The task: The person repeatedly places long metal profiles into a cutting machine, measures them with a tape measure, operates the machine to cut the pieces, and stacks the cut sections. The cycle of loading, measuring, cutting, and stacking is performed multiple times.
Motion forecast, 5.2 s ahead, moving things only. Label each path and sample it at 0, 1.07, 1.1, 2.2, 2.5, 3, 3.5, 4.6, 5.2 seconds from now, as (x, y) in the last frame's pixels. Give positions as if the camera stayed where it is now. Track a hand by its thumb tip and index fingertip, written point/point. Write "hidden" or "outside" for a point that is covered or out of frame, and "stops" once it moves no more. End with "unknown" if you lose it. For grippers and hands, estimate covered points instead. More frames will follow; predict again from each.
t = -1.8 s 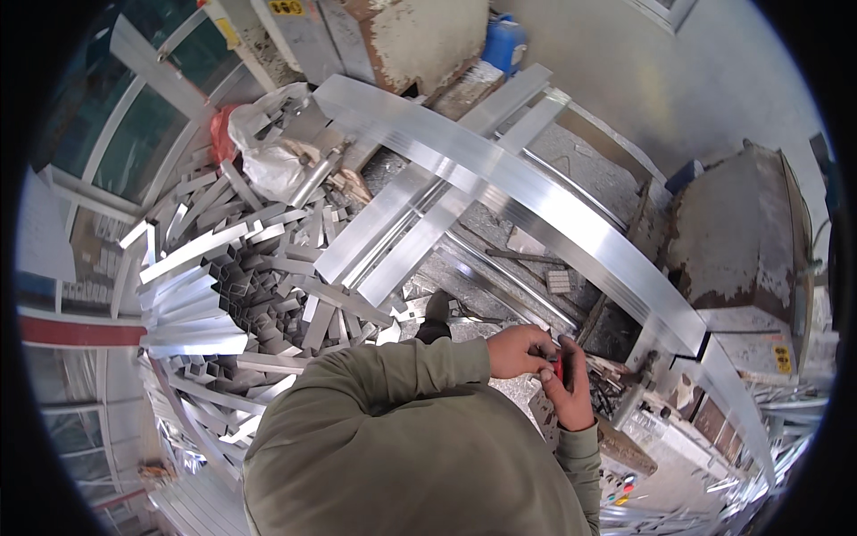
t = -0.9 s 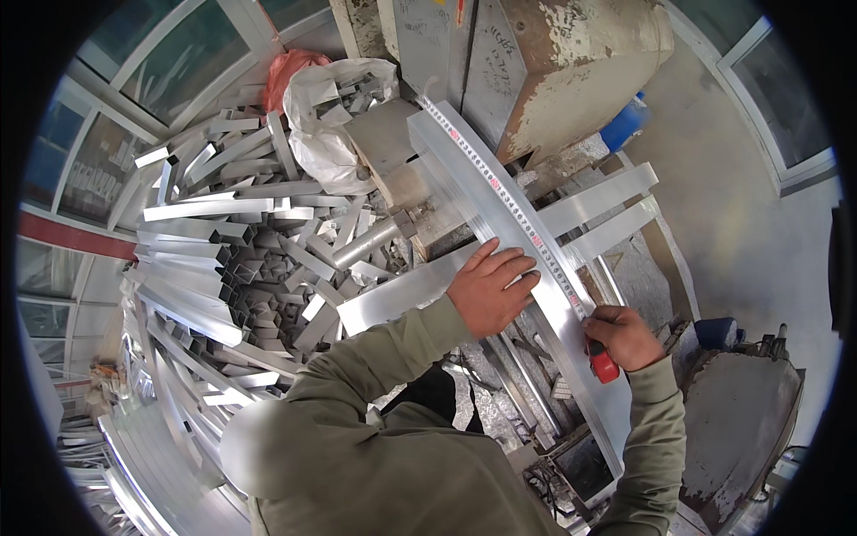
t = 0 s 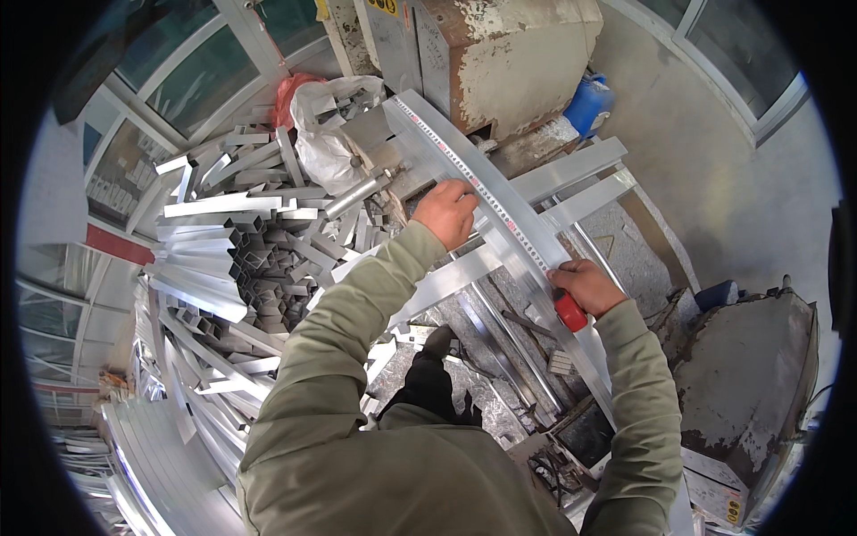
red tape measure: (569, 311) (661, 503) (660, 503) (659, 504) (658, 503) (658, 502) (658, 501) (579, 465) outside
short bundle of aluminium profiles: (525, 241) (525, 241) (525, 241) (525, 241) (525, 241) (525, 241) (525, 241) (525, 241) (601, 340)
left hand: (466, 212)/(476, 202) (428, 186)/(445, 169) (427, 184)/(443, 167) (424, 175)/(436, 153) (423, 174)/(435, 152) (423, 175)/(431, 150) (426, 179)/(434, 150) (490, 238)/(498, 236) (529, 264)/(524, 236)
right hand: (550, 275)/(551, 286) (664, 480)/(662, 487) (664, 480)/(663, 486) (665, 483)/(666, 491) (665, 481)/(665, 489) (665, 482)/(666, 490) (666, 477)/(668, 488) (582, 434)/(576, 431) outside

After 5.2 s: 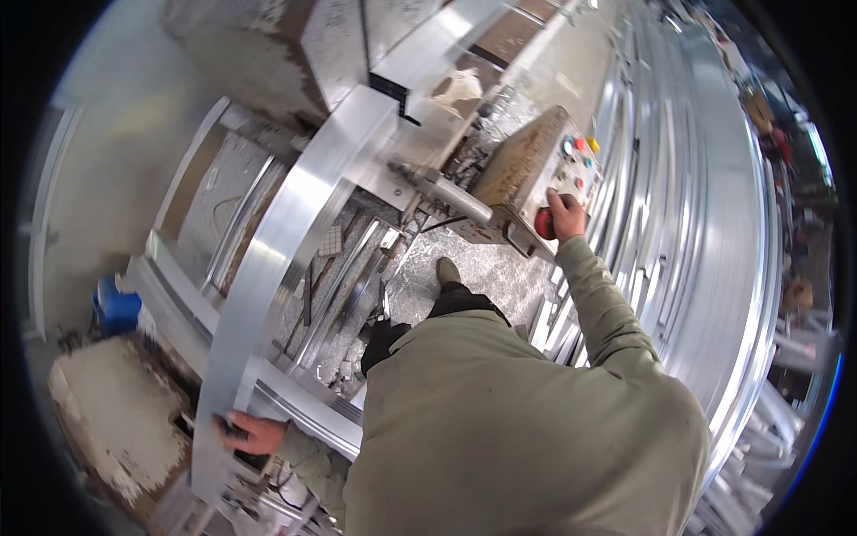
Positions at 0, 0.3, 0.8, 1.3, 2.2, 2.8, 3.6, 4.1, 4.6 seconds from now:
red tape measure: (545, 222) (538, 189) (549, 193) (549, 193) (549, 193) (549, 193) (549, 193) hidden hidden
short bundle of aluminium profiles: (261, 268) (276, 281) (274, 288) (291, 287) (284, 232) (250, 345) (243, 343) (242, 341) (241, 354)
long bundle of aluminium profiles: (455, 29) (455, 29) (455, 29) (455, 29) (455, 29) (455, 29) (455, 29) outside outside
left hand: (225, 412)/(214, 412) (240, 385)/(267, 362) (238, 361)/(242, 336) (307, 345)/(291, 302) (213, 263)/(216, 254) (342, 432)/(329, 418) (333, 442)/(321, 447) (360, 418)/(340, 418) (388, 409)/(374, 406)
right hand: (550, 194)/(550, 203) (538, 166)/(548, 163) (448, 121)/(437, 86) (541, 162)/(487, 92) (319, 286)/(326, 274) (303, 408)/(316, 374) (285, 350)/(279, 333) (478, 23)/(467, 39) (465, 12)/(447, 21)

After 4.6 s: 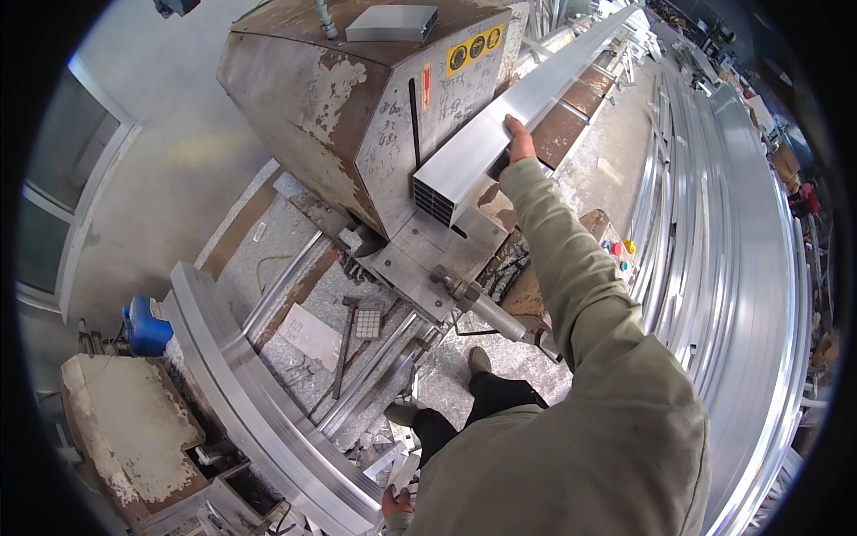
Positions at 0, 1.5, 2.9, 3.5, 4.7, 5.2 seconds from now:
long bundle of aluminium profiles: (542, 91) (331, 330) (264, 412) (260, 411) (245, 456) (248, 428)
left hand: (404, 489)/(391, 484) (290, 455)/(305, 440) (225, 478)/(237, 461) (224, 478)/(236, 459) (220, 479)/(233, 458) (155, 522)/outside
right hand: (506, 114)/(489, 122) (394, 274)/(381, 296) (303, 346)/(299, 360) (300, 356)/(295, 371) (275, 452)/(227, 440) (281, 428)/(232, 408)

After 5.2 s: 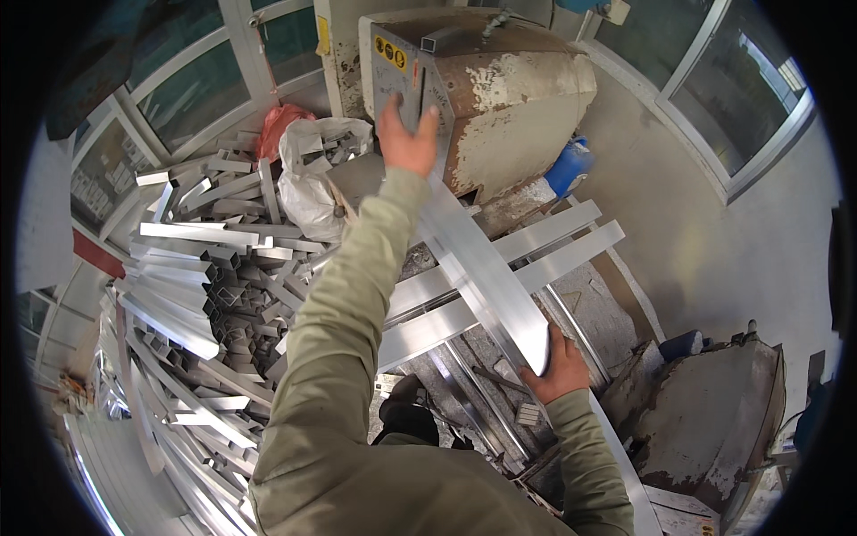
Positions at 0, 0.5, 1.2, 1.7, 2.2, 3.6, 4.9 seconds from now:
long bundle of aluminium profiles: (533, 335) (537, 347) (533, 342) (604, 439) (611, 469) (605, 461) (609, 449)
small aluminium spacer block: (439, 40) (379, 82) (401, 199) hidden hidden hidden hidden
left hand: (435, 111)/(395, 94) (383, 83)/(350, 61) (411, 209)/(396, 182) (490, 331)/(527, 286) (499, 358)/(550, 325) (504, 349)/(554, 321) (512, 345)/(553, 313)
right hand: (525, 373)/(557, 326) (526, 371)/(558, 324) (525, 372)/(555, 323) (515, 369)/(549, 324) (701, 486)/(727, 486) (611, 535)/outside outside

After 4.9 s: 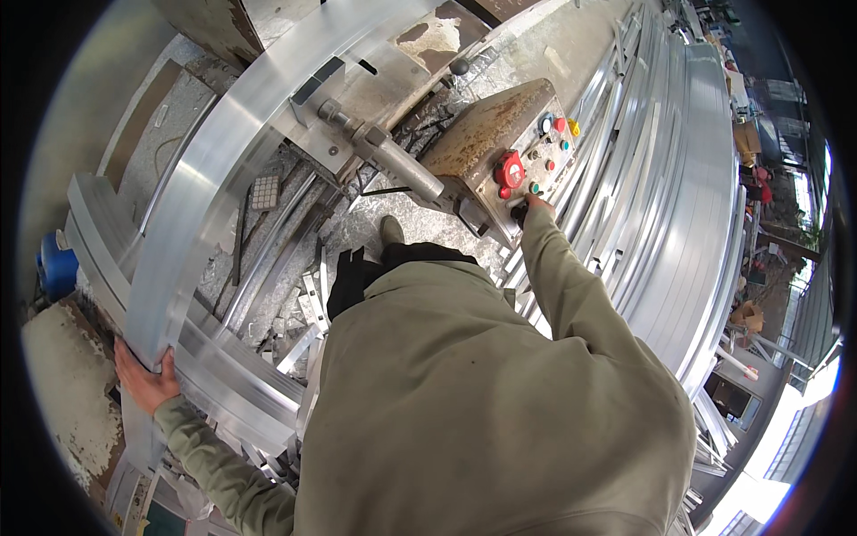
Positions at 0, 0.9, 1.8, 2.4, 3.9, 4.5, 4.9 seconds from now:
long bundle of aluminium profiles: (234, 127) (205, 178) (319, 47) hidden (182, 220) stops
left hand: (164, 347)/(117, 338) (162, 348)/(117, 334) (172, 295)/(125, 300) (171, 309)/(117, 318) (167, 293)/(127, 299) (172, 286)/(124, 295) (176, 285)/(124, 296)
right hand: (527, 189)/(525, 197) (518, 199)/(514, 205) (546, 161)/(549, 154) (523, 153)/(536, 134) (540, 144)/(541, 120) (542, 142)/(545, 119) (543, 127)/(543, 116)

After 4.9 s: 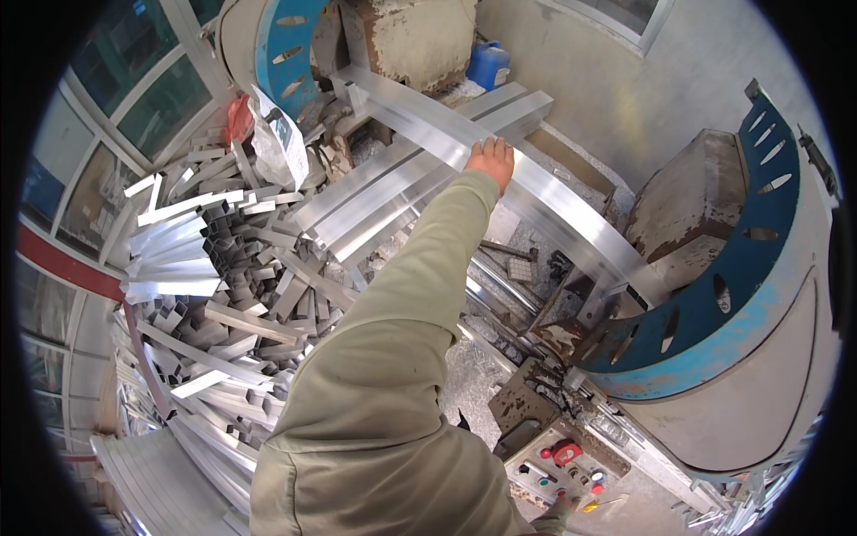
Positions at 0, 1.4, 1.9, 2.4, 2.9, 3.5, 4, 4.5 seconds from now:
long bundle of aluminium profiles: (569, 212) (569, 212) (569, 212) (569, 212) (598, 239) (607, 243) (616, 251) (600, 229)
right hand: (575, 491)/(582, 490) (568, 491)/(583, 490) (532, 466)/(525, 473) (514, 469)/(515, 477) (574, 355)/(587, 352) (615, 312)/(628, 300) (629, 328)/(634, 322) (780, 315)/(770, 314)

